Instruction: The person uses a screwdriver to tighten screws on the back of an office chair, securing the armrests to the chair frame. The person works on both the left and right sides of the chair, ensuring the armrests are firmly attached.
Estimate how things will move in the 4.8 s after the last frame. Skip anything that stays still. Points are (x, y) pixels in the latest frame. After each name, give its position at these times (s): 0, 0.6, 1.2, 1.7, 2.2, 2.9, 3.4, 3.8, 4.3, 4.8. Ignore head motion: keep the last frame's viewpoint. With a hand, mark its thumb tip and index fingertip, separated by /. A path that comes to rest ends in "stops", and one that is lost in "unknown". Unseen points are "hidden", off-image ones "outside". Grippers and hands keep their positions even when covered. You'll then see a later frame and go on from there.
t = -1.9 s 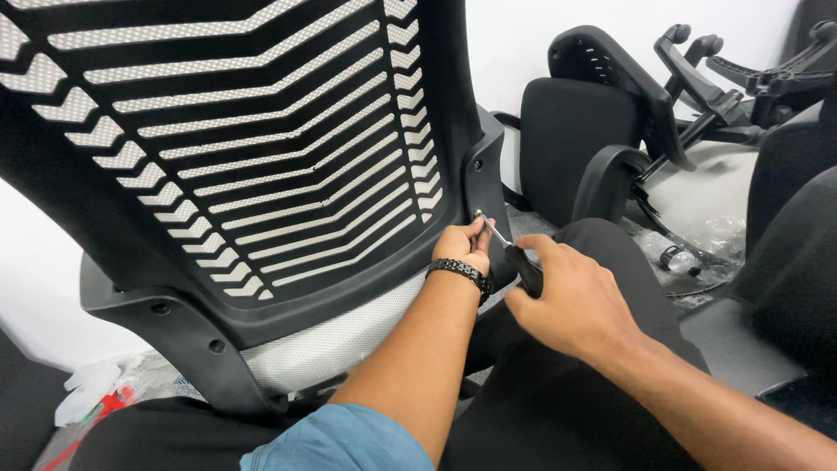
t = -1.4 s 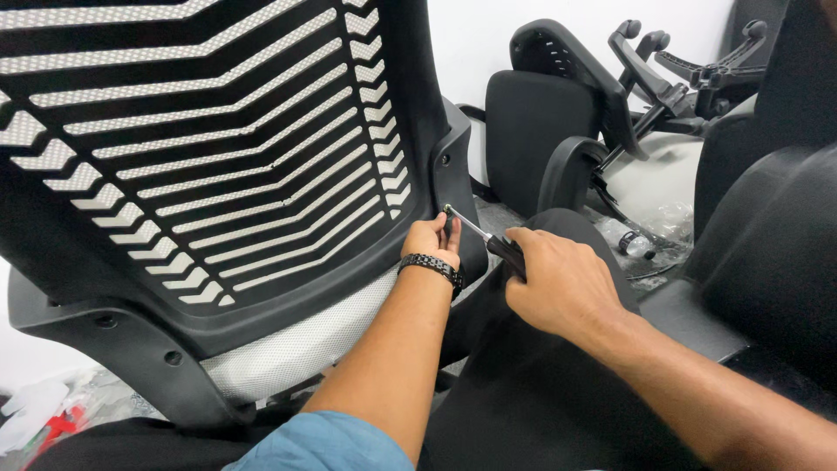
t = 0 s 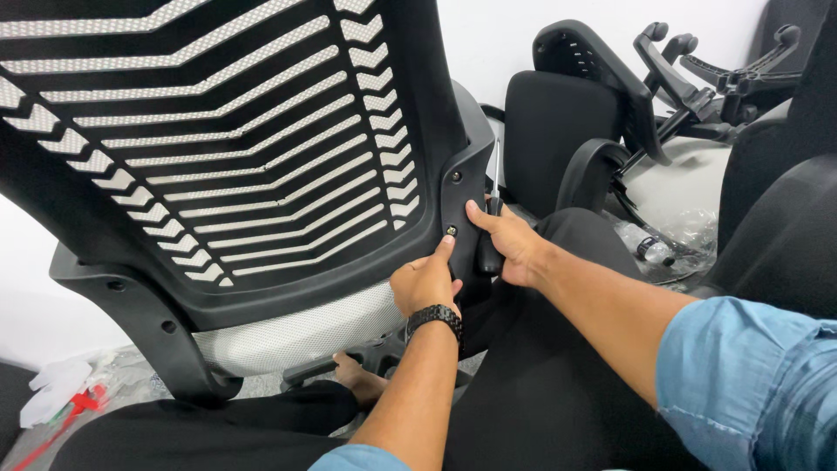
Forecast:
black-handled screwdriver: (494, 209) (491, 227) (488, 236) (489, 221) (502, 236) (465, 230) (475, 235) (515, 290) (501, 288) (484, 302)
left hand: (448, 239)/(447, 260) (455, 256)/(439, 242) (447, 244)/(443, 240) (449, 247)/(442, 247) (437, 246)/(411, 269) (440, 250)/(408, 274) (445, 242)/(406, 273) (446, 240)/(409, 274) (446, 238)/(409, 272) (442, 240)/(399, 269)
right hand: (471, 205)/(475, 202) (471, 216)/(458, 227) (466, 222)/(458, 234) (463, 221)/(456, 236) (475, 255)/(482, 255) (455, 242)/(458, 236) (465, 250)/(479, 232) (516, 297)/(520, 292) (502, 295)/(502, 282) (481, 312)/(479, 308)

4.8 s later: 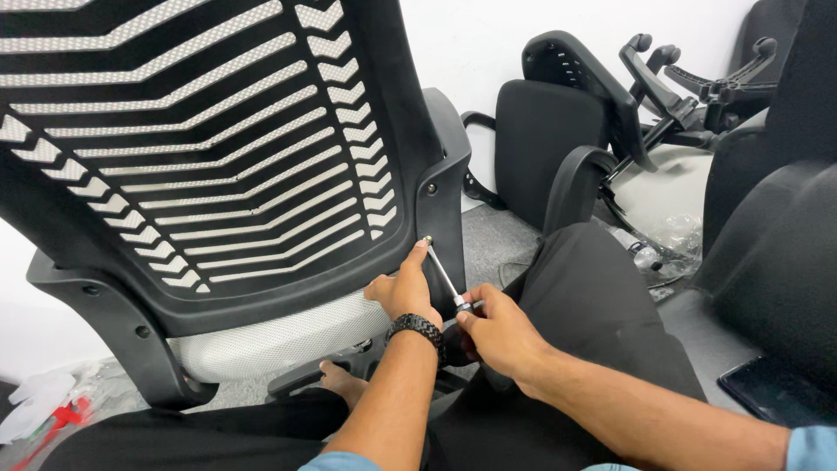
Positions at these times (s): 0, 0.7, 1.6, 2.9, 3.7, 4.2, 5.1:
black-handled screwdriver: (464, 307) hidden (456, 245) (449, 244) (453, 234) (451, 235) (456, 245)
left hand: (423, 246)/(382, 276) (421, 246)/(409, 231) (425, 241)/(415, 240) (423, 227)/(414, 234) (423, 229)/(414, 230) (426, 232)/(419, 229) (426, 233)/(411, 226)
right hand: (461, 317)/(459, 313) (437, 329)/(433, 305) (448, 254)/(448, 243) (435, 251)/(439, 240) (438, 241)/(435, 234) (438, 242)/(437, 238) (442, 252)/(439, 247)

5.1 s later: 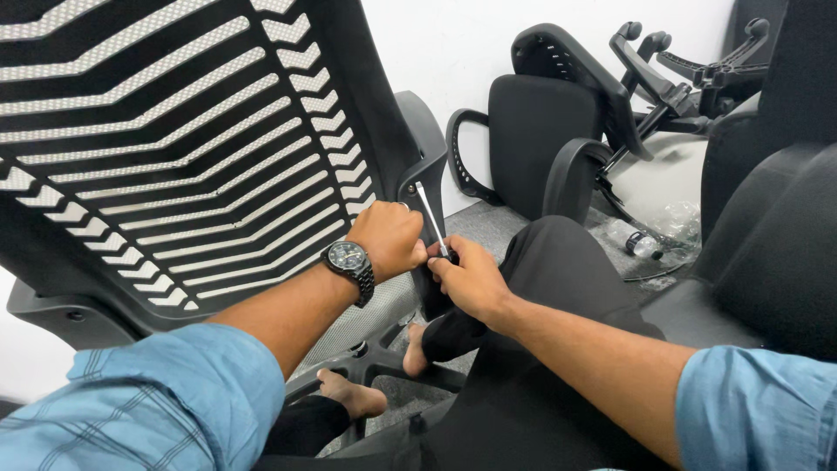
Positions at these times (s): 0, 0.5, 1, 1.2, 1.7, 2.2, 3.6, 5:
black-handled screwdriver: (447, 255) (436, 303) (437, 302) (435, 301) (436, 304) (437, 285) (439, 298) (438, 292)
left hand: (417, 244)/(402, 238) (401, 250)/(401, 248) (404, 252)/(400, 246) (404, 250)/(399, 245) (420, 242)/(419, 248) (417, 244)/(418, 244) (410, 251)/(389, 279) (411, 255)/(390, 283)
right hand: (433, 263)/(430, 257) (420, 297)/(413, 309) (416, 305)/(422, 308) (418, 308)/(426, 297) (417, 289)/(421, 302) (436, 279)/(429, 286) (450, 305)/(439, 305) (449, 300)/(447, 288)

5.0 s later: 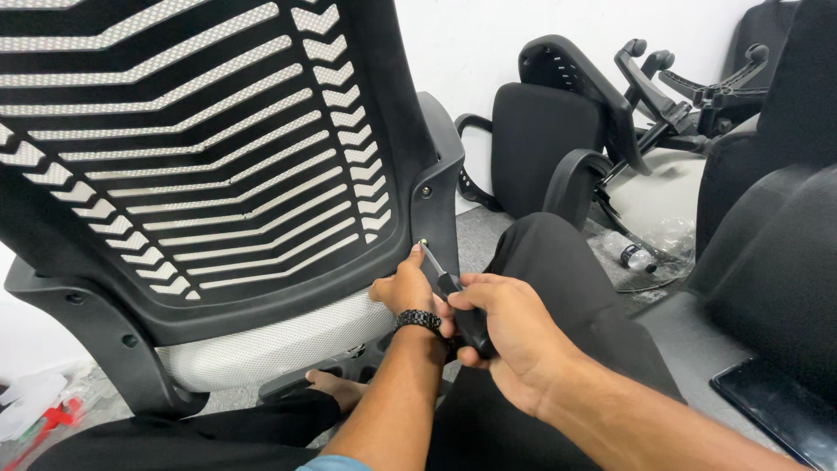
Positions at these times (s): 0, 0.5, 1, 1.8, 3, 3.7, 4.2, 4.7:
black-handled screwdriver: (447, 285) (456, 288) (455, 296) (461, 299) (452, 289) (454, 298) (468, 294) (471, 285)
right hand: (460, 293)/(455, 282) (468, 302)/(455, 282) (450, 319)/(457, 279) (470, 311)/(461, 325) (459, 298)/(457, 307) (463, 306)/(460, 314) (481, 311)/(490, 337) (486, 314)/(495, 305)

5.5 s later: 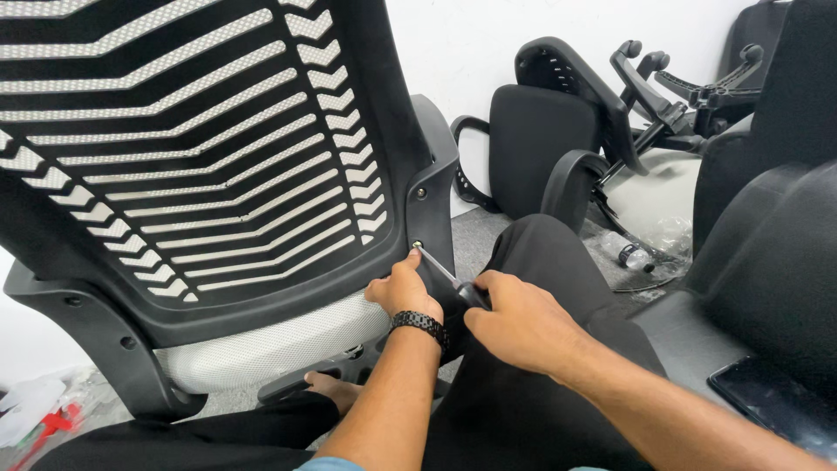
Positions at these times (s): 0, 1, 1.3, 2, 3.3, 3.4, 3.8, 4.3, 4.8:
black-handled screwdriver: (467, 292) (419, 252) (410, 256) (453, 236) (470, 246) (470, 246) (469, 248) (470, 248) (475, 243)
small metal screw: (417, 245) hidden hidden (404, 271) hidden hidden hidden hidden hidden
black office chair with white mesh: (242, 218) (245, 224) (242, 224) (220, 227) (231, 224) (232, 223) (232, 228) (234, 226) (238, 223)
left hand: (415, 253)/(385, 275) (407, 258)/(403, 281) (406, 257)/(400, 282) (395, 277)/(391, 295) (412, 267)/(403, 273) (412, 266)/(406, 271) (411, 275)/(403, 273) (413, 272)/(404, 269) (416, 266)/(410, 272)
right hand: (474, 313)/(477, 289) (429, 264)/(415, 243) (424, 263)/(411, 243) (446, 251)/(450, 237) (428, 250)/(447, 267) (428, 250)/(447, 265) (428, 250)/(442, 269) (429, 251)/(444, 271) (435, 245)/(449, 265)

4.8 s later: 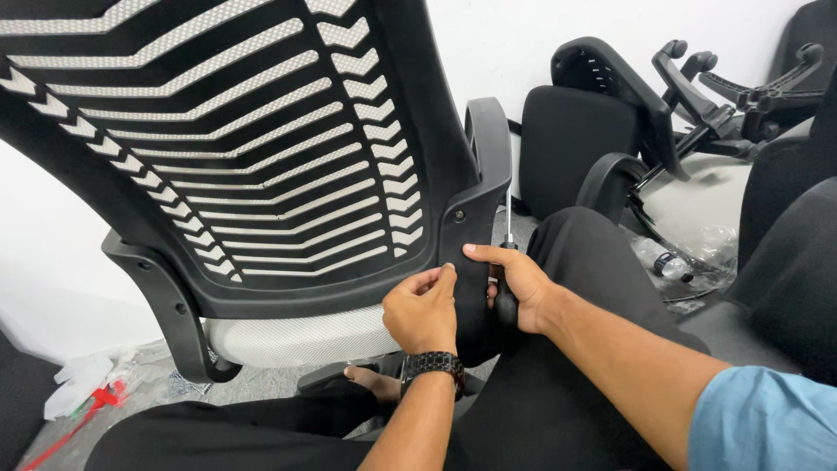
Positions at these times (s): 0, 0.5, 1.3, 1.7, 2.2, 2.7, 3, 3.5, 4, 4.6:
black-handled screwdriver: (509, 247) (505, 249) (507, 249) (507, 249) (507, 250) (508, 250) (507, 250) (502, 253) (489, 280) (470, 336)
left hand: (447, 267)/(441, 273) (448, 272)/(446, 267) (446, 270)/(436, 266) (449, 270)/(442, 272) (451, 270)/(441, 267) (453, 271)/(441, 268) (451, 270)/(442, 278) (437, 277)/(413, 291) (438, 268)/(417, 281) (447, 262)/(439, 276)
right hand: (468, 247)/(480, 268) (466, 249)/(476, 272) (467, 248)/(477, 271) (467, 248)/(479, 271) (468, 247)/(478, 270) (470, 249)/(480, 271) (469, 249)/(481, 270) (461, 272)/(483, 269) (478, 289)/(490, 295) (467, 331)/(468, 349)

